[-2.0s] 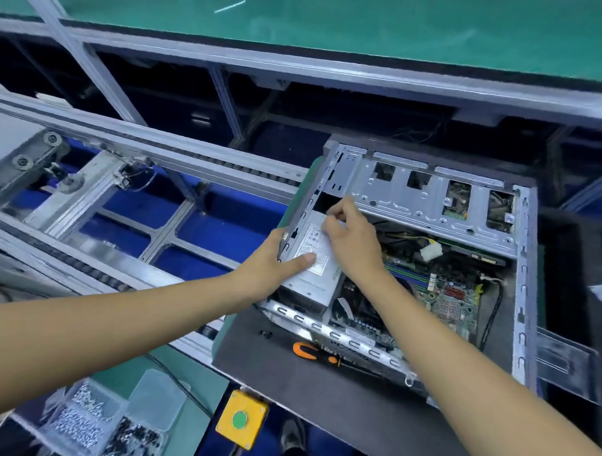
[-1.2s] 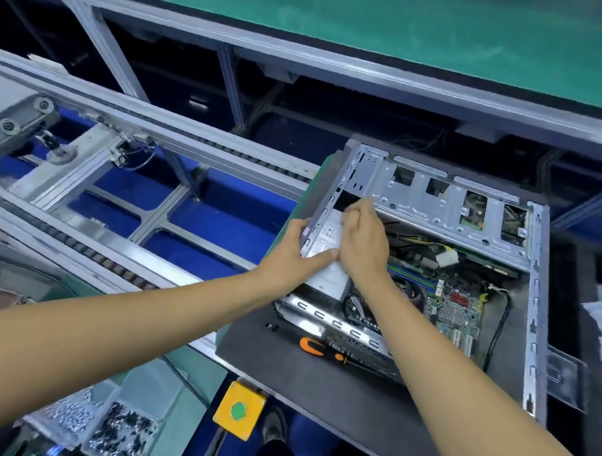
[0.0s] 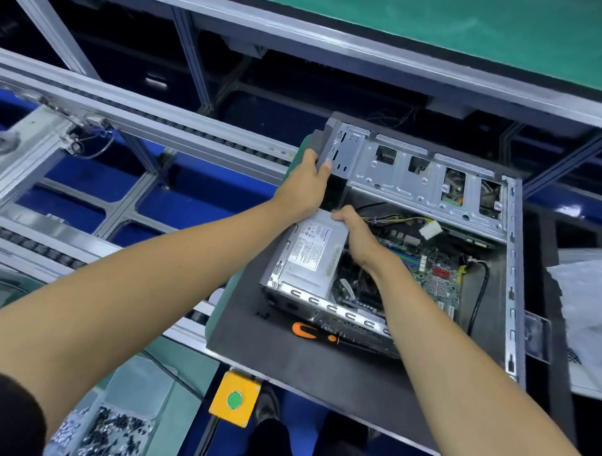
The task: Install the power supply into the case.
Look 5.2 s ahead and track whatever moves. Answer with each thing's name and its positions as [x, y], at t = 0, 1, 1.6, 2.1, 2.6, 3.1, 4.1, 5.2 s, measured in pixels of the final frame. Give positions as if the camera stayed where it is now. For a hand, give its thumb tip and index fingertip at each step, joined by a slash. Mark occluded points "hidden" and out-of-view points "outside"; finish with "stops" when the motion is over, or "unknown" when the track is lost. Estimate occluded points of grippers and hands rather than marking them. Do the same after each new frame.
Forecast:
grey metal power supply: [315, 250] [317, 251] [313, 257] [315, 254] [321, 250] [323, 237] [320, 239] [325, 233]
left hand: [329, 161]/[321, 168] [337, 172]/[319, 159] [371, 236]/[339, 221] [372, 217]/[338, 222] [371, 222]/[335, 224] [294, 298]/[276, 229] [306, 301]/[270, 260] [302, 291]/[270, 251]
right hand: [333, 210]/[332, 231] [329, 217]/[324, 227] [349, 215]/[341, 226] [355, 208]/[328, 222] [354, 206]/[331, 215] [344, 211]/[335, 226] [349, 203]/[317, 226] [355, 200]/[326, 218]

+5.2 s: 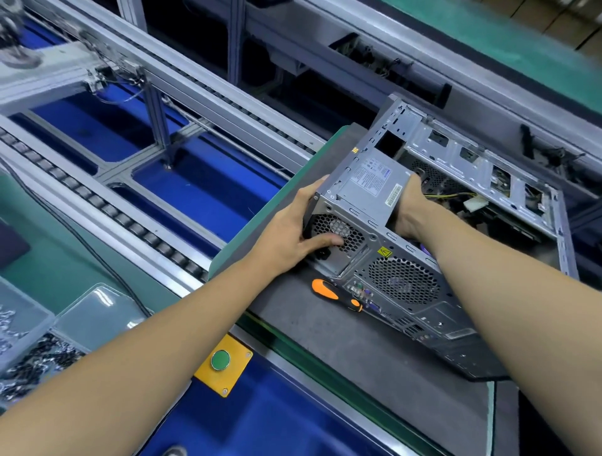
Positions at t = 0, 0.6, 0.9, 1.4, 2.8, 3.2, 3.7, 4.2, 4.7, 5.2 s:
left hand: [342, 234]/[323, 175] [341, 231]/[326, 177] [339, 227]/[329, 181] [319, 206]/[326, 179] [337, 263]/[332, 178] [331, 220]/[332, 178] [324, 209]/[332, 178] [320, 204]/[331, 173] [316, 187]/[334, 170] [313, 185]/[334, 170]
right hand: [400, 171]/[365, 183] [398, 175]/[367, 186] [392, 178]/[367, 188] [384, 165]/[367, 175] [384, 178]/[362, 187] [395, 161]/[362, 183] [392, 172]/[368, 175] [383, 162]/[364, 171] [391, 156]/[366, 178] [383, 170]/[366, 181]

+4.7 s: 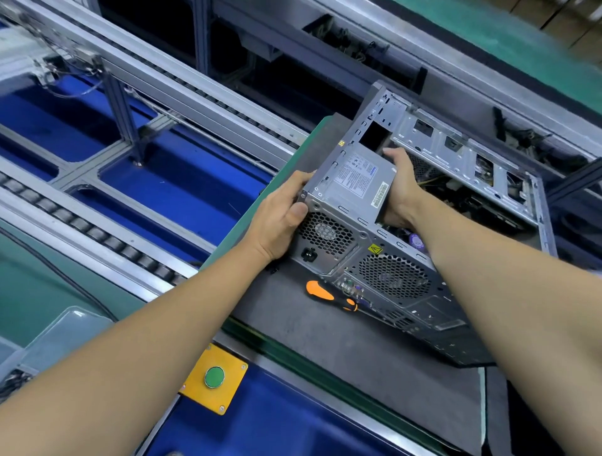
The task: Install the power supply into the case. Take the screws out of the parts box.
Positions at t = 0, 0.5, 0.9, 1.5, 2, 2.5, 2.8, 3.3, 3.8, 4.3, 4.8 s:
grey metal power supply: [358, 181] [360, 182] [357, 183] [382, 172] [358, 199] [356, 201] [356, 203] [364, 203] [368, 180] stops
small clear plastic parts box: hidden hidden hidden [536, 329] [536, 329] [536, 329] [536, 329] [536, 329] [536, 329] [536, 329] [522, 321]
left hand: [305, 192]/[321, 170] [303, 191]/[322, 171] [306, 199]/[311, 165] [378, 120]/[391, 108] [409, 189]/[372, 180] [399, 174]/[377, 178] [388, 174]/[371, 183] [399, 167]/[382, 181] [440, 191]/[426, 188] [506, 236]/[504, 224] [572, 299]/[564, 290]
right hand: [379, 151]/[354, 175] [371, 166]/[353, 177] [382, 155]/[366, 173] [506, 241]/[494, 256] [398, 224]/[408, 244] [404, 223]/[406, 247] [402, 224]/[404, 249] [400, 224]/[405, 247] [426, 211]/[428, 217] [560, 259]/[557, 251] [537, 356]/[530, 337]

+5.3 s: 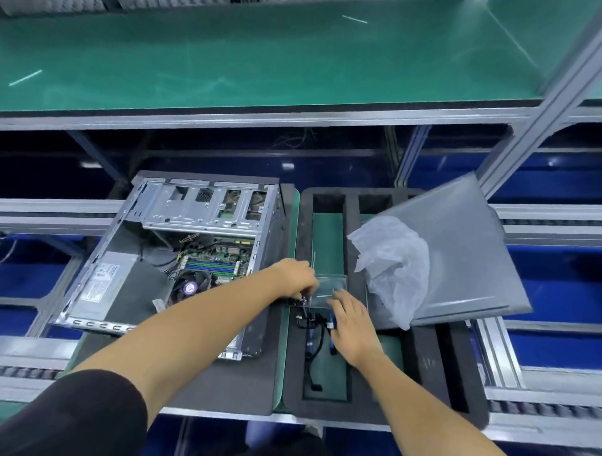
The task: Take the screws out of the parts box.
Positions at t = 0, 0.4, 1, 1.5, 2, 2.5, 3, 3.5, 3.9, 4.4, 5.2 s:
left hand: [297, 297]/[306, 293] [290, 277]/[301, 280] [284, 277]/[291, 280] [287, 284]/[292, 284] [298, 270]/[299, 266] [292, 259]/[300, 264] [310, 272]/[311, 274] [316, 268]/[325, 278] [298, 281]/[305, 278] [292, 286]/[297, 284] [320, 253]/[317, 256]

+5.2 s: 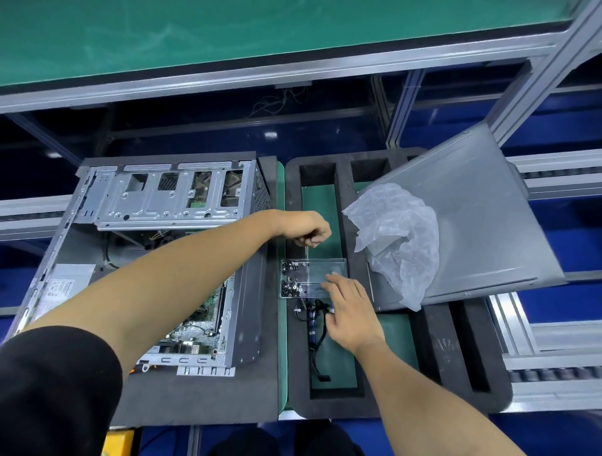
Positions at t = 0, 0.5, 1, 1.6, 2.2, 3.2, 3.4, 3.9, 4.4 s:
left hand: [314, 237]/[310, 242] [308, 252]/[303, 254] [287, 271]/[298, 265] [320, 245]/[304, 249] [299, 273]/[301, 270] [290, 272]/[301, 269] [295, 283]/[303, 273] [306, 288]/[306, 277] [285, 271]/[298, 267]

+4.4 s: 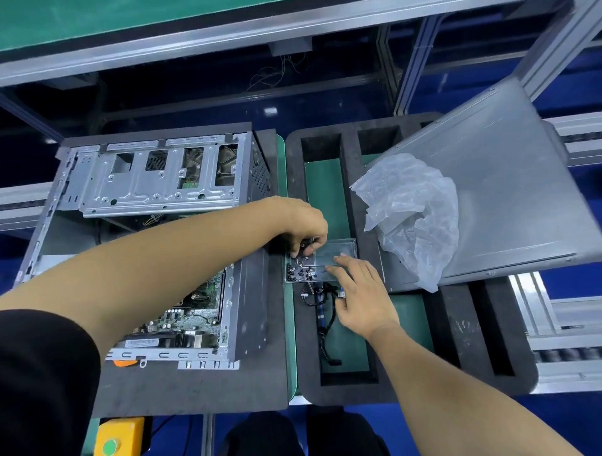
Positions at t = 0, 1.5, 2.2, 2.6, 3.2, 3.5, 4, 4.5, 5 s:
left hand: [290, 255]/[303, 250] [307, 248]/[308, 245] [295, 241]/[308, 242] [297, 251]/[298, 245] [294, 240]/[302, 232] [300, 244]/[299, 236] [293, 241]/[304, 232] [303, 245]/[308, 230] [309, 239]/[319, 240]

